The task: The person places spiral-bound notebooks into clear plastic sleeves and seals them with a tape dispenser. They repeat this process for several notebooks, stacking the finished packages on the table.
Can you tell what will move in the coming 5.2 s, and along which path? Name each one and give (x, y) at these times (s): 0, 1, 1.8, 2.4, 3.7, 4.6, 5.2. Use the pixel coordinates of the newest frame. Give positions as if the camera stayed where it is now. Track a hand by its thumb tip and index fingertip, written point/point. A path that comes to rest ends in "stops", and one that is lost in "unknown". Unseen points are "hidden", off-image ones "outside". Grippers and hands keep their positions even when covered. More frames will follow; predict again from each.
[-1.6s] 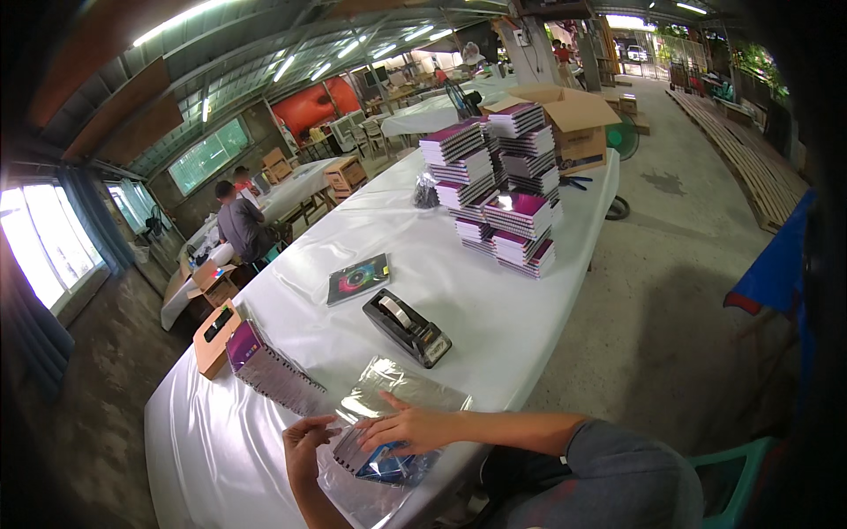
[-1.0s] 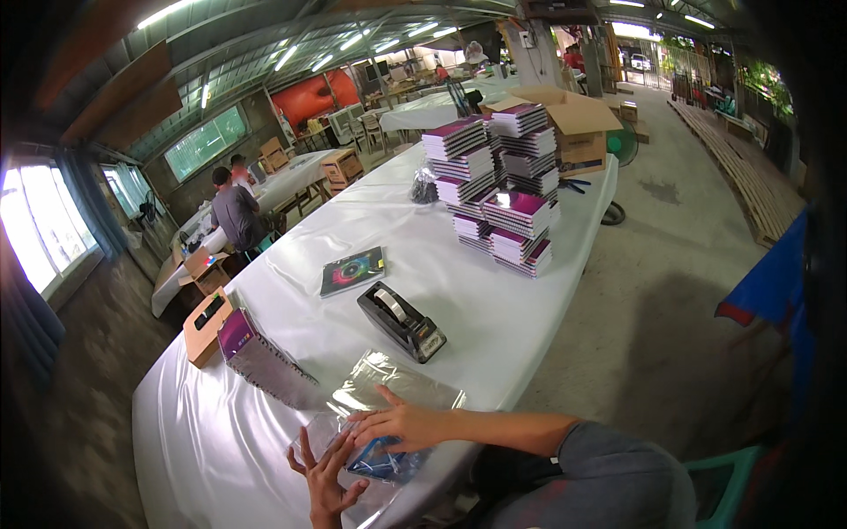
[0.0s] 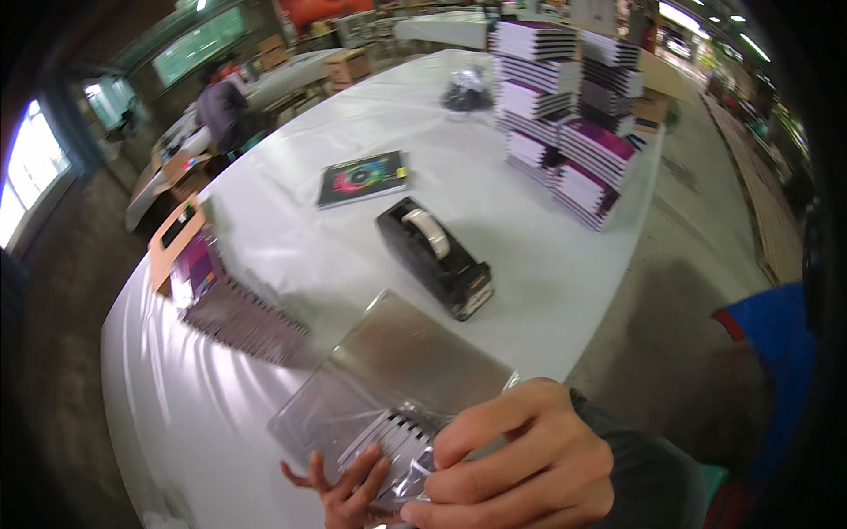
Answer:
bundle of spiral notebooks in a clear plastic sleeve: (393, 459) (402, 444) (392, 444) (385, 444) (402, 455) (399, 442) (399, 462)
left hand: (406, 505)/(382, 461) (395, 500)/(375, 452) (393, 495)/(365, 452) (400, 498)/(373, 459) (421, 502)/(397, 467) (412, 491)/(401, 450) (414, 501)/(417, 462)
right hand: outside (484, 460)/(483, 421) (424, 448)/(425, 425) (459, 468)/(481, 437) (446, 290)/(444, 260) (495, 305)/(487, 310) (380, 457)/(317, 391)

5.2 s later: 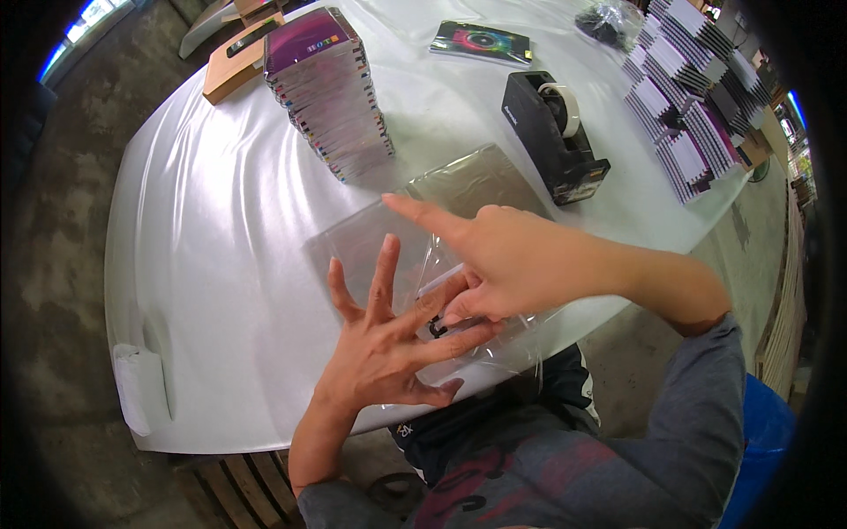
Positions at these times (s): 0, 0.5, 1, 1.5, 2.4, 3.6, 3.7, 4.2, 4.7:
bundle of spiral notebooks in a clear plastic sleeve: (474, 324) (476, 294) (467, 297) (470, 304) (477, 306) (477, 304) (489, 303) stops
left hand: (453, 381)/(489, 331) (489, 323)/(489, 314) (496, 320)/(408, 249) (484, 318)/(458, 301) (430, 255)/(432, 229) (463, 334)/(478, 305) (472, 331)/(487, 304) (463, 332)/(482, 303) (470, 337)/(484, 306)
right hand: (465, 309)/(412, 207) (550, 321)/(520, 303) (494, 310)/(486, 287) (504, 318)/(505, 295) (468, 286)/(451, 266) (590, 188)/(588, 162) (612, 165)/(614, 156) (601, 146)/(587, 151) (610, 207)/(610, 201)

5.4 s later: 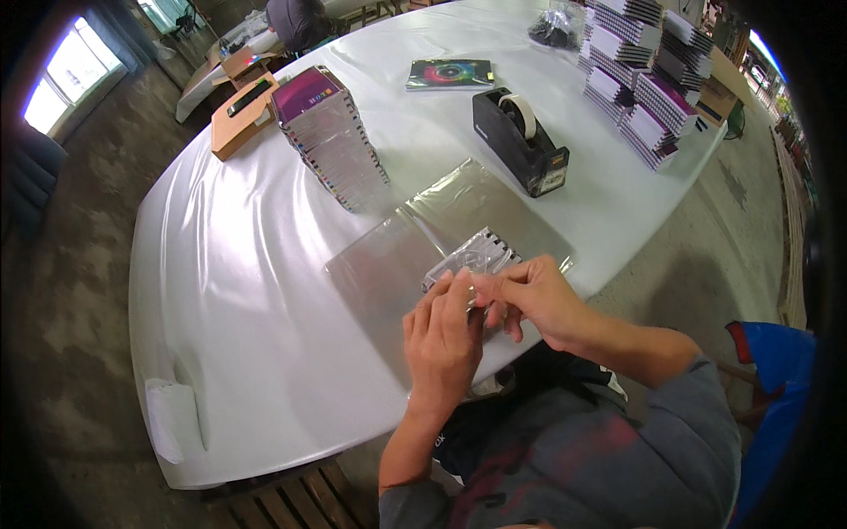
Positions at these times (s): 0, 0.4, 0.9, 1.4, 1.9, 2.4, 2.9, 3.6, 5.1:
bundle of spiral notebooks in a clear plastic sleeve: (474, 274) (477, 271) (462, 281) (470, 287) (513, 303) (513, 303) (491, 283) (480, 278) (484, 282)
left hand: (473, 312)/(461, 271) (470, 313)/(475, 271) (482, 287)/(447, 232) (485, 324)/(424, 273) outside unknown
right hand: (478, 279)/(477, 304) (485, 294)/(490, 321) (457, 302)/(477, 312) (505, 281)/(474, 228) (499, 311)/(475, 201) (556, 295)/(538, 181) (528, 275)/(522, 254) (529, 318)/(499, 292) (546, 147)/(540, 154)

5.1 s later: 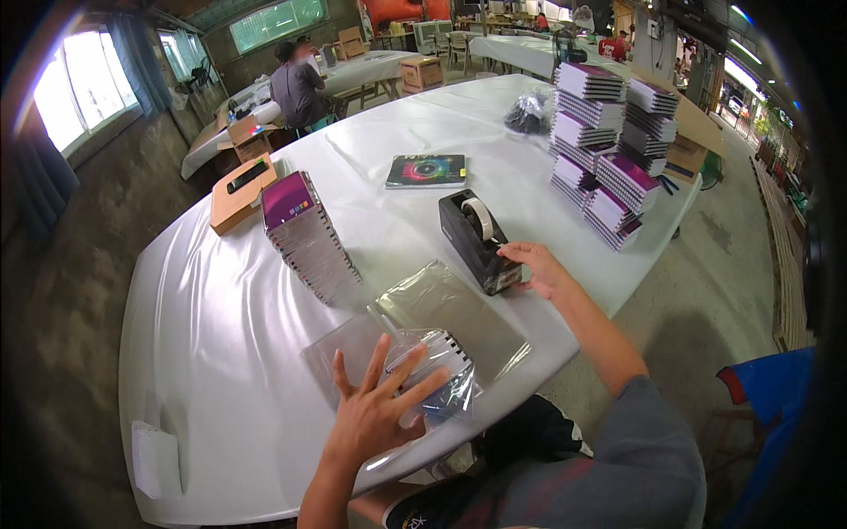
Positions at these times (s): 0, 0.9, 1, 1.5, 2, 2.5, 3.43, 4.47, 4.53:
left hand: (417, 422)/(446, 376) (421, 430)/(453, 381) (421, 430)/(454, 380) (444, 397)/(444, 381) (434, 363)/(398, 325) (432, 368)/(361, 324) (408, 353)/(404, 358) (405, 366)/(406, 357) (405, 369)/(407, 358)
right hand: (506, 245)/(501, 252) (434, 366)/(386, 307) (441, 346)/(391, 288) (459, 376)/(442, 378) (428, 370)/(421, 289) (444, 341)/(420, 336) (419, 375)/(418, 353) (420, 360)/(419, 350) (423, 360)/(422, 350)

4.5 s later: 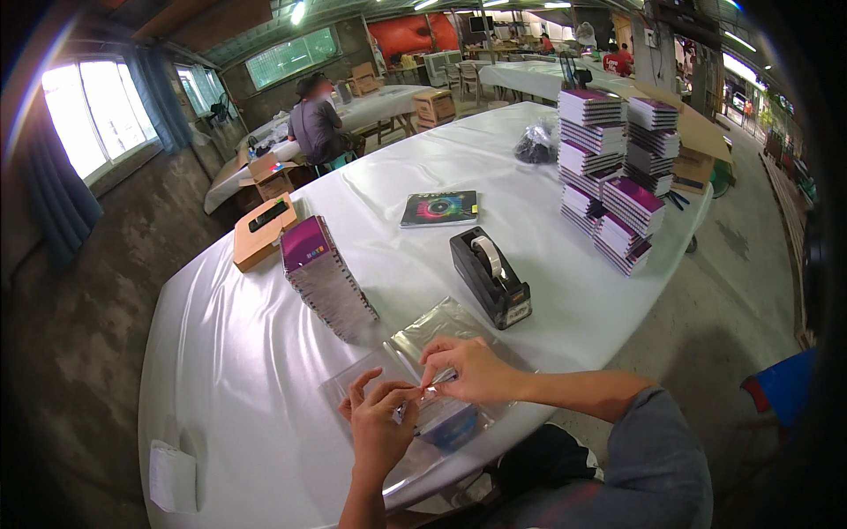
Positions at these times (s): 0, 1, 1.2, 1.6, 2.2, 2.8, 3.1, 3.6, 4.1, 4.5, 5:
bundle of spiral notebooks in a clear plastic sleeve: (445, 415) (446, 403) (444, 401) (445, 403) (442, 403) (442, 400) (444, 397) (453, 400) (436, 391) (283, 204) (295, 226)
left hand: (414, 403)/(415, 393) (443, 424)/(439, 401) (440, 424)/(438, 401) (439, 424)/(437, 402) (441, 428)/(439, 403) (446, 424)/(409, 390) (441, 424)/(422, 394) (450, 436)/(437, 399) (442, 408)/(415, 350) (287, 238)/(284, 188) (325, 266)/(305, 219)
right hand: (430, 395)/(429, 386) (521, 277)/(523, 274) (504, 274)/(505, 286) (530, 279)/(516, 283) (540, 319)/(538, 323) (442, 405)/(441, 428) (447, 405)/(443, 428) (448, 416)/(455, 434) (446, 450)/(471, 442) (443, 454)/(459, 451) (449, 453)/(463, 453)

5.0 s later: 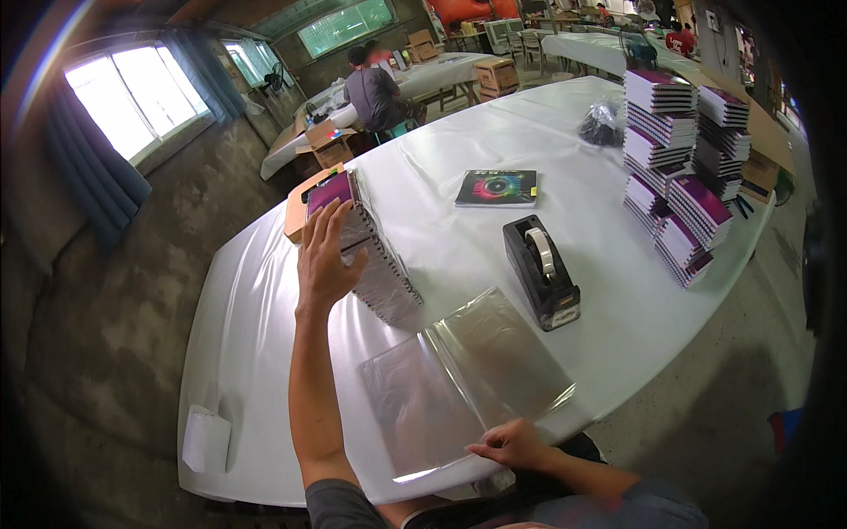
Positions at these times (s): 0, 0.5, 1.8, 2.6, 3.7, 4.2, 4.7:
stack of purple-covered spiral notebooks: (699, 210) (699, 210) (699, 210) (699, 210) (694, 207) (718, 225) (467, 398)
left hand: (366, 251)/(345, 204) (366, 288)/(300, 276) (358, 287)/(324, 283) (443, 406)/(432, 361) (448, 420)/(432, 369) (450, 419)/(435, 367) (460, 437)/(397, 352)
right hand: (469, 451)/(484, 451) (471, 451)/(490, 451) (472, 450)/(491, 450) (703, 250)/(705, 208) (710, 241)/(701, 209) (725, 258)/(724, 222) (511, 397)/(482, 361)

